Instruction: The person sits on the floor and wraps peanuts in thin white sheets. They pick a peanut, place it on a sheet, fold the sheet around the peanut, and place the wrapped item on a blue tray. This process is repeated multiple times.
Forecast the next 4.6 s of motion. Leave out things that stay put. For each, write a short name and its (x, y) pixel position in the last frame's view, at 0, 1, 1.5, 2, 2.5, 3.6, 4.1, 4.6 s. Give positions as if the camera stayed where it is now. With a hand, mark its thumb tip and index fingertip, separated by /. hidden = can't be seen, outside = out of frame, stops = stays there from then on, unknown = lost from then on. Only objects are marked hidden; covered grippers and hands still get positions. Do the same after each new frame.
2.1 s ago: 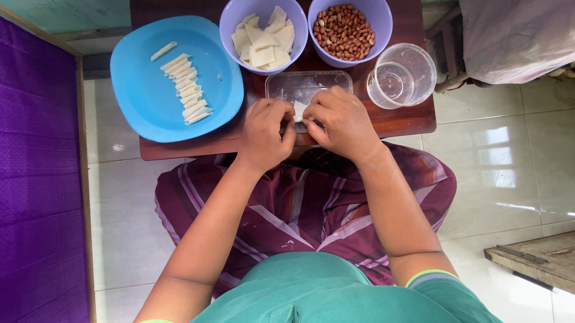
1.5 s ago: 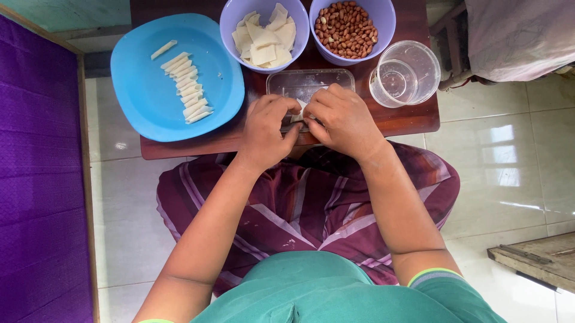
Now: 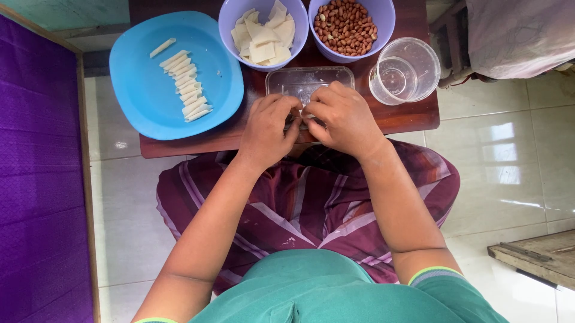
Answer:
left hand: (297, 121)/(301, 108) (298, 121)/(302, 114) (301, 124)/(301, 116) (303, 123)/(300, 121) (306, 123)/(296, 124) stops

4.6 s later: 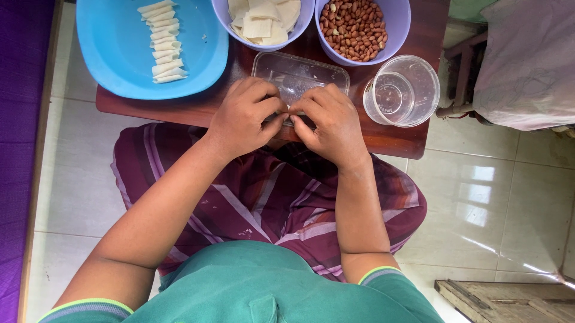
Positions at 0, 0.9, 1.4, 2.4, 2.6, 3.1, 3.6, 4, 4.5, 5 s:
thin white wrapper sheet: (288, 115) (289, 116) (288, 107) (285, 86) (313, 104) (325, 109) (320, 108) (315, 118) (316, 124) (325, 124)
left hand: (286, 113)/(276, 112) (289, 116)/(278, 112) (289, 113)/(278, 109) (276, 96)/(278, 94) (309, 107)/(309, 104) (324, 115)/(321, 110) (326, 122)/(323, 117) (318, 130)/(317, 127) (313, 137)/(319, 139) (321, 139)/(337, 133)
right hand: (290, 114)/(296, 111) (289, 114)/(294, 111) (290, 113)/(295, 109) (304, 126)/(314, 105) (310, 129)/(318, 108) (321, 119)/(327, 118) (317, 118)/(322, 119) (315, 126)/(320, 125) (315, 132)/(322, 125) (313, 135)/(326, 118)

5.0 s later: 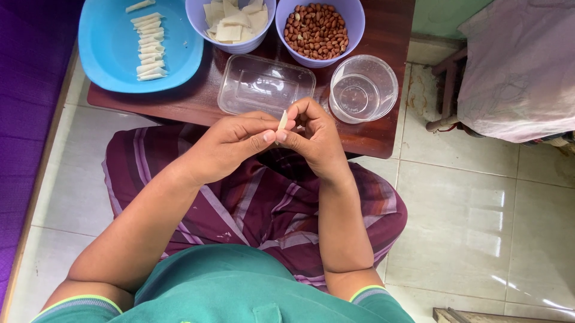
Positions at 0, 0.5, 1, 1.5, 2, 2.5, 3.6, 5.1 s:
thin white wrapper sheet: (282, 123) (285, 130) (283, 140) (282, 135) (281, 133) (277, 129) (276, 133) (282, 128)
left hand: (274, 134)/(292, 131) (266, 127)/(288, 156) (264, 120)/(262, 162) (262, 138)/(291, 143) (270, 143)/(282, 135) (272, 142)/(274, 136) (269, 136)/(274, 139) (281, 161)/(293, 133)
right hand: (274, 134)/(288, 120) (264, 142)/(285, 113) (258, 156)/(281, 115) (267, 151)/(290, 113) (272, 146)/(292, 117) (271, 143)/(280, 129) (276, 137)/(286, 135) (278, 134)/(284, 125)

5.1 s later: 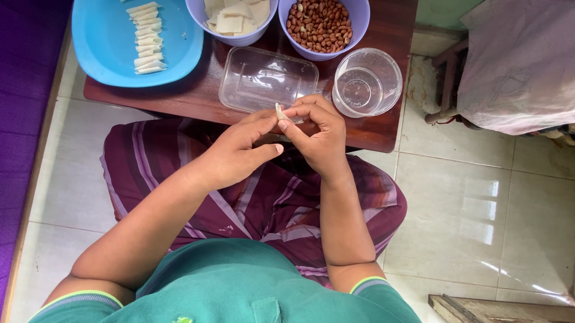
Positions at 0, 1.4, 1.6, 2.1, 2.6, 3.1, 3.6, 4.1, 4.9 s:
thin white wrapper sheet: (281, 116) (292, 133) (293, 134) (294, 136) (295, 133) (287, 125) (278, 117) stops
left hand: (282, 149)/(292, 120) (286, 143)/(291, 110) (287, 143)/(294, 111) (288, 148)/(295, 118) (290, 141)/(297, 115) (282, 130)/(287, 96) (274, 121)/(279, 91) (275, 119)/(276, 92) (278, 121)/(274, 97)
right hand: (277, 122)/(283, 113) (284, 145)/(300, 117) (283, 148)/(299, 117) (287, 156)/(299, 118) (281, 155)/(298, 119) (298, 127)/(306, 111) (292, 123)/(304, 120) (274, 130)/(290, 126) (281, 124)/(286, 125)

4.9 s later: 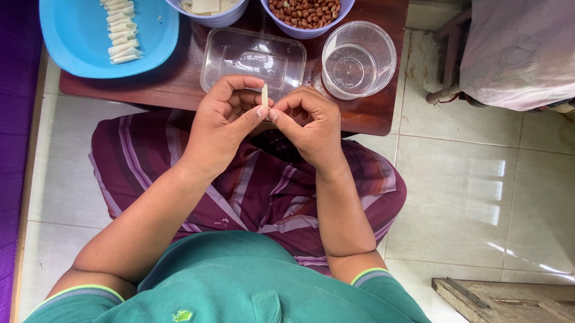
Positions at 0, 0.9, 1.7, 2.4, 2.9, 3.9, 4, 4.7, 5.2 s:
thin white wrapper sheet: (264, 100) (265, 100) (266, 104) (269, 105) (263, 96) (230, 51) (228, 53) (232, 74) (234, 72)
left hand: (265, 109)/(259, 83) (262, 105)/(261, 82) (270, 114)/(260, 90) (270, 111)/(267, 89) (263, 101)/(263, 70) (226, 55)/(235, 36) (226, 57)/(235, 38) (234, 78)/(238, 49) (235, 80)/(235, 49)
right hand: (269, 112)/(274, 113) (279, 107)/(289, 106) (269, 115)/(275, 114) (271, 113)/(281, 110) (271, 110)/(283, 103) (250, 81)/(265, 67) (249, 82)/(263, 67) (255, 85)/(268, 65) (260, 90)/(270, 72)

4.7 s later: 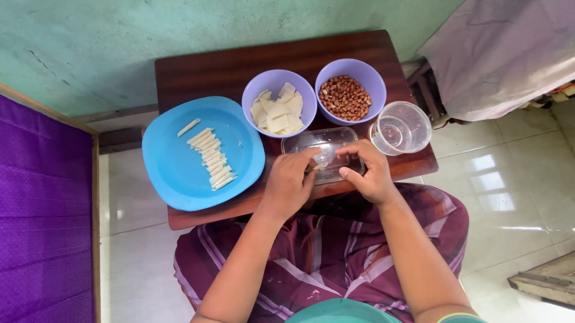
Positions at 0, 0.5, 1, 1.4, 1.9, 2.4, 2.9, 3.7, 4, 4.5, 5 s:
left hand: (318, 169)/(321, 150) (314, 170)/(315, 150) (314, 175)/(317, 156) (316, 177)/(319, 164) (323, 175)/(320, 166) (324, 174)/(320, 167) (324, 176)/(320, 167) (320, 173)/(316, 164) stops
right hand: (337, 169)/(337, 153) (339, 171)/(339, 156) (337, 172)/(336, 159) (339, 177)/(337, 163) (344, 177)/(341, 165) (345, 177)/(342, 166) (338, 175)/(338, 164) (329, 165)/(332, 163) (326, 166)/(330, 161) (326, 164)/(326, 151) (325, 168)/(326, 161)

